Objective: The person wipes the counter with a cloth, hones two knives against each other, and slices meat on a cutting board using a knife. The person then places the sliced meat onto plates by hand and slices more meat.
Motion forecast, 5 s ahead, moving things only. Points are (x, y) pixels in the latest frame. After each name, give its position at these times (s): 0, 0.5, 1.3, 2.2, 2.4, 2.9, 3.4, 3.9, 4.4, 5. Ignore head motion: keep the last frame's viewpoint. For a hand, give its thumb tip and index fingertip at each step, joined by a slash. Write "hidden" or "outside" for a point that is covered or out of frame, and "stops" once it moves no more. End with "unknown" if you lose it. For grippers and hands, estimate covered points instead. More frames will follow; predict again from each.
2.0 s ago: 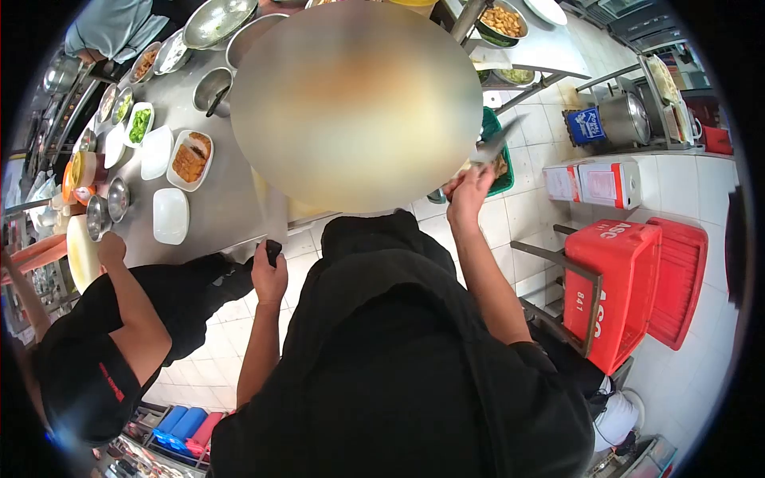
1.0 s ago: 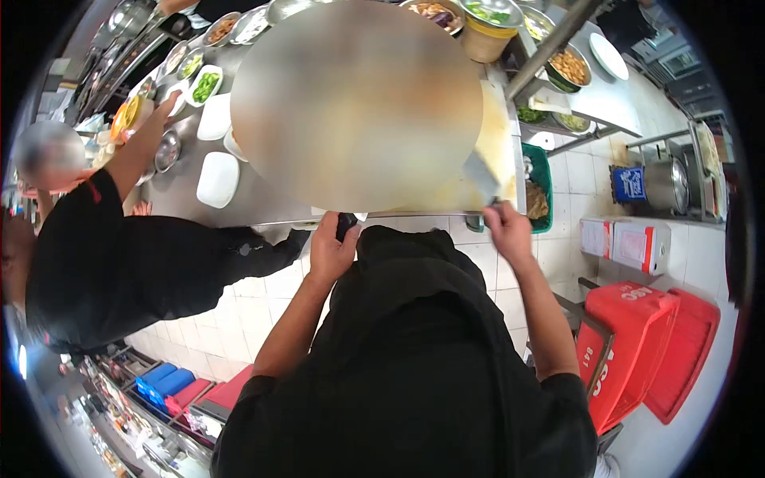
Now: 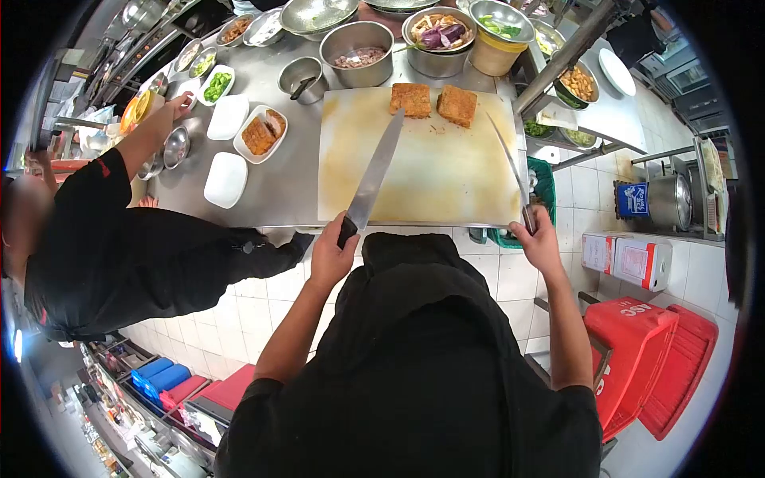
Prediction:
long narrow knife with black handle: (372, 180) (402, 174) (399, 184) (371, 184) (380, 179) (361, 189) (297, 188) (295, 180) stops
wide chef's knife with dark handle: (515, 174) (397, 199) (401, 208) (464, 181) (381, 214) (402, 190) (479, 197) (503, 206) (508, 216) (503, 195)
slab of roast pork belly: (410, 100) (410, 100) (410, 100) (410, 100) (410, 100) (410, 100) (410, 100) (410, 100) (415, 100) (438, 151)
left hand: (356, 237)/(345, 211) (372, 239)/(362, 212) (373, 243)/(364, 214) (359, 242)/(348, 217) (365, 242)/(355, 219) (352, 240)/(340, 217) (295, 227)/(280, 212) (307, 176)/(296, 158) (407, 96)/(411, 74) (421, 185)/(426, 155)
right hand: (514, 219)/(518, 220) (437, 225)/(448, 221) (444, 230)/(453, 227) (484, 215)/(497, 217) (421, 237)/(435, 226) (434, 216)/(447, 212) (485, 236)/(493, 243) (501, 250)/(505, 257) (503, 262)/(507, 270) (505, 234)/(508, 230)

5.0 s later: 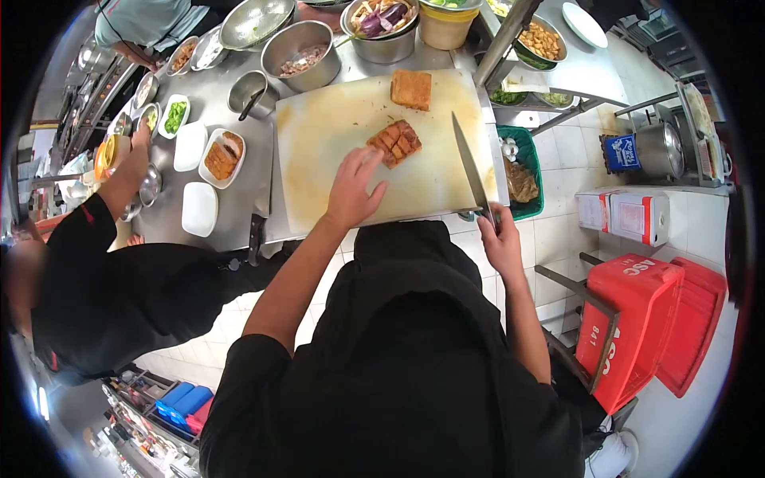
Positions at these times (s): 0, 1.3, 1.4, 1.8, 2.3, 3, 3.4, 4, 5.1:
wide chef's knife with dark handle: (473, 177) (377, 164) (375, 163) (373, 168) (360, 144) (392, 151) (387, 148) (384, 149) (417, 131)
left hand: (383, 182)/(380, 152) (375, 169)/(365, 154) (375, 167)/(364, 154) (373, 168)/(363, 153) (371, 169)/(359, 154) (386, 166)/(380, 148) (386, 161)/(379, 145) (385, 162)/(377, 149) (393, 160)/(385, 135)
right hand: (481, 219)/(485, 213) (405, 208)/(397, 174) (402, 208)/(394, 174) (397, 205)/(388, 173) (384, 180)/(375, 149) (421, 191)/(411, 155) (416, 185)/(405, 153) (407, 166)/(394, 141) (445, 167)/(433, 131)

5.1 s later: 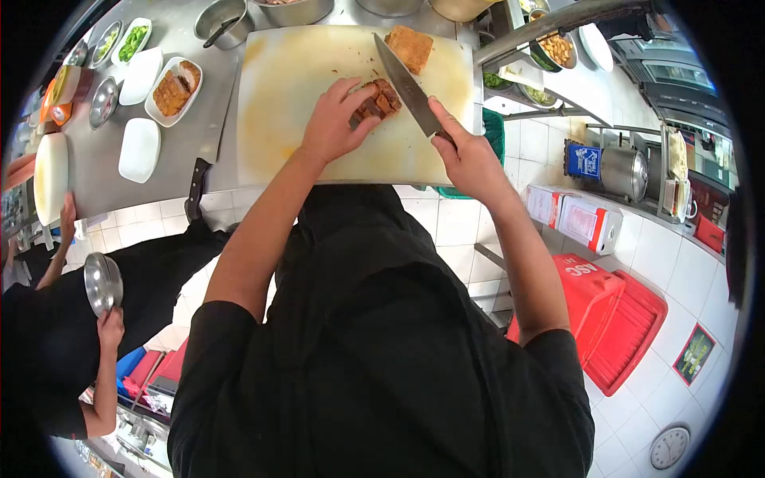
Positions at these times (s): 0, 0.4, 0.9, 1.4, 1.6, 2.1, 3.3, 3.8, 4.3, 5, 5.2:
wide chef's knife with dark handle: (414, 96) (399, 101) (402, 101) (395, 104) (390, 103) (368, 75) (380, 131) (347, 146) (337, 133) (330, 141) (324, 142)
slab of roast pork belly: (375, 103) (372, 102) (374, 102) (378, 104) (381, 102) (384, 99) (416, 86) stops
left hand: (373, 119)/(372, 90) (379, 120)/(375, 98) (380, 117)/(375, 97) (382, 118)/(374, 100) (382, 117)/(373, 99) (383, 119)/(377, 96) (339, 144)/(335, 113) (335, 148)/(327, 126) (335, 141)/(327, 124) (330, 147)/(319, 130) (328, 147)/(317, 131)
right hand: (435, 141)/(432, 100) (429, 141)/(418, 103) (428, 120)/(413, 87) (416, 123)/(400, 93) (417, 133)/(403, 102) (396, 116)/(391, 83) (403, 175)/(400, 136) (377, 191)/(366, 151) (366, 168)/(350, 129) (361, 184)/(350, 145) (356, 185)/(344, 145)

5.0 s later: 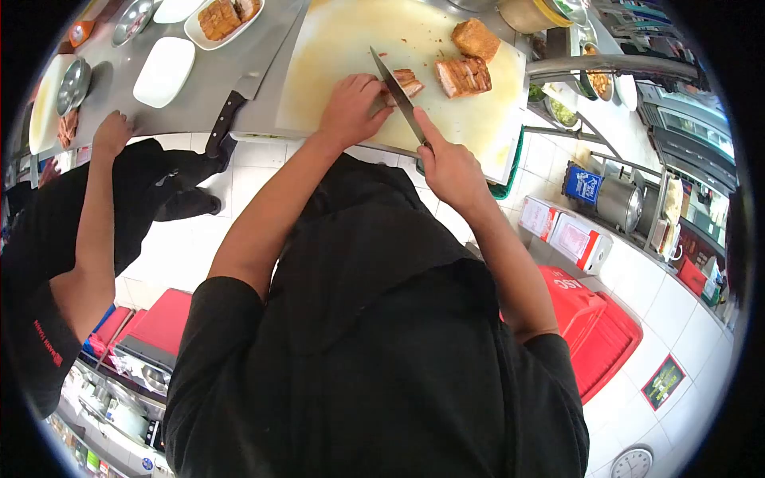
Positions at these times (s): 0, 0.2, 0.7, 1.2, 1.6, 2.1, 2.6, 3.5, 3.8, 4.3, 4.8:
wide chef's knife with dark handle: (402, 100) (399, 100) (393, 80) (419, 85) (421, 83) (448, 83) (429, 82) (490, 118) (487, 114) (482, 127) (458, 124)
strip of roast pork belly: (402, 87) (403, 87) (406, 85) (401, 87) (400, 88) (406, 86) (397, 82) (380, 77) stops
left hand: (389, 109)/(385, 89) (387, 108)/(382, 89) (389, 108)/(386, 84) (400, 101)/(401, 78) (402, 98)/(400, 75) (395, 111)/(400, 77) (370, 102)/(367, 70) (441, 100)/(436, 73) (435, 98)/(438, 74) (434, 131)/(445, 104) (435, 127)/(435, 102)
right hand: (424, 151)/(420, 110) (422, 149)/(417, 108) (414, 128)/(414, 89) (444, 133)/(436, 94) (441, 115)/(429, 77) (461, 132)/(462, 93) (444, 124)/(443, 86) (491, 161)/(502, 129) (490, 154)/(498, 134) (494, 183)/(493, 135) (485, 171)/(471, 123)

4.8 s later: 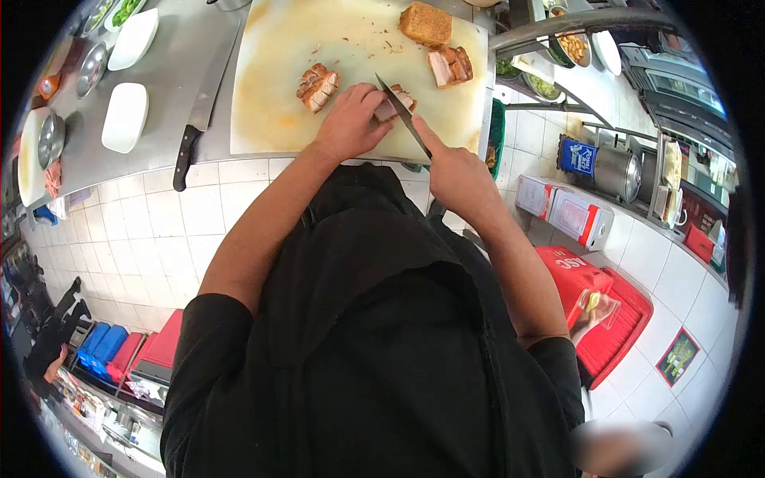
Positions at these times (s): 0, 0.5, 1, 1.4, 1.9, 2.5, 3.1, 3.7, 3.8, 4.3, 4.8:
wide chef's knife with dark handle: (406, 119) (401, 115) (403, 92) (412, 108) (394, 86) (391, 113) (390, 112) (416, 99) (438, 105) (393, 111) (472, 115)
strip of roast pork belly: (394, 103) (395, 104) (389, 102) (390, 104) (389, 104) (391, 98) (392, 97) (387, 100) (391, 98) (361, 104) (357, 102)
left hand: (388, 125)/(383, 99) (386, 123)/(382, 100) (386, 122)/(383, 92) (394, 118)/(392, 92) (395, 113)/(392, 89) (381, 125)/(375, 100) (380, 120)/(373, 102) (382, 124)/(377, 98) (382, 125)/(378, 96) (361, 127)/(353, 96) (368, 135)/(363, 106)
right hand: (444, 165)/(421, 115) (440, 164)/(417, 115) (432, 143)/(422, 88) (447, 154)/(426, 104) (424, 133)/(407, 89) (426, 163)/(406, 111) (428, 164)/(404, 113) (435, 146)/(437, 94) (454, 145)/(455, 100) (424, 151)/(408, 107) (479, 156)/(489, 115)

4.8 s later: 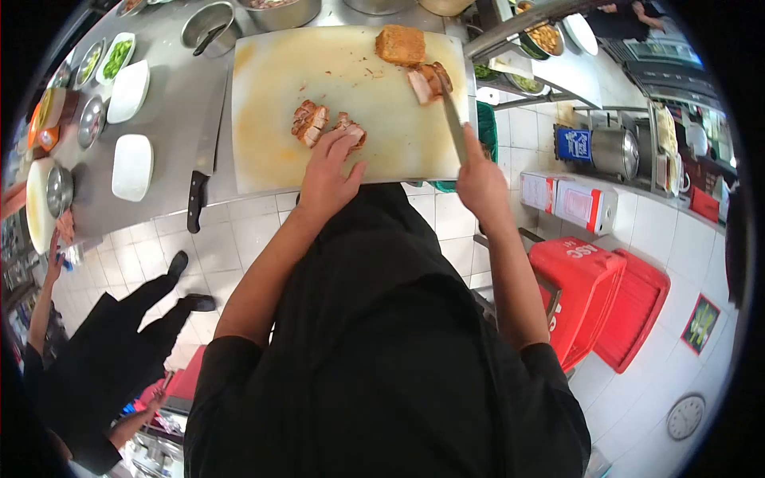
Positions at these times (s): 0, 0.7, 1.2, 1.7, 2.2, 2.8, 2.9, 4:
wide chef's knife with dark handle: (455, 128) (478, 142) (447, 146) (433, 140) (424, 125) (419, 139) (417, 136) (431, 123)
strip of roast pork belly: hidden (401, 88) (418, 128) (415, 126) (409, 132) (414, 125) stops
left hand: (362, 163)/(353, 137) (414, 108)/(396, 84) (418, 150)/(410, 126) (412, 146)/(405, 128) (412, 149)/(402, 124) (409, 148)/(400, 134) (408, 149)/(400, 134) (417, 141)/(414, 119)
right hand: (468, 166)/(471, 124) (494, 178)/(496, 136) (481, 186)/(458, 143) (473, 177)/(443, 136) (456, 165)/(436, 117) (460, 184)/(435, 141) (459, 181)/(433, 139) (474, 166)/(446, 125)

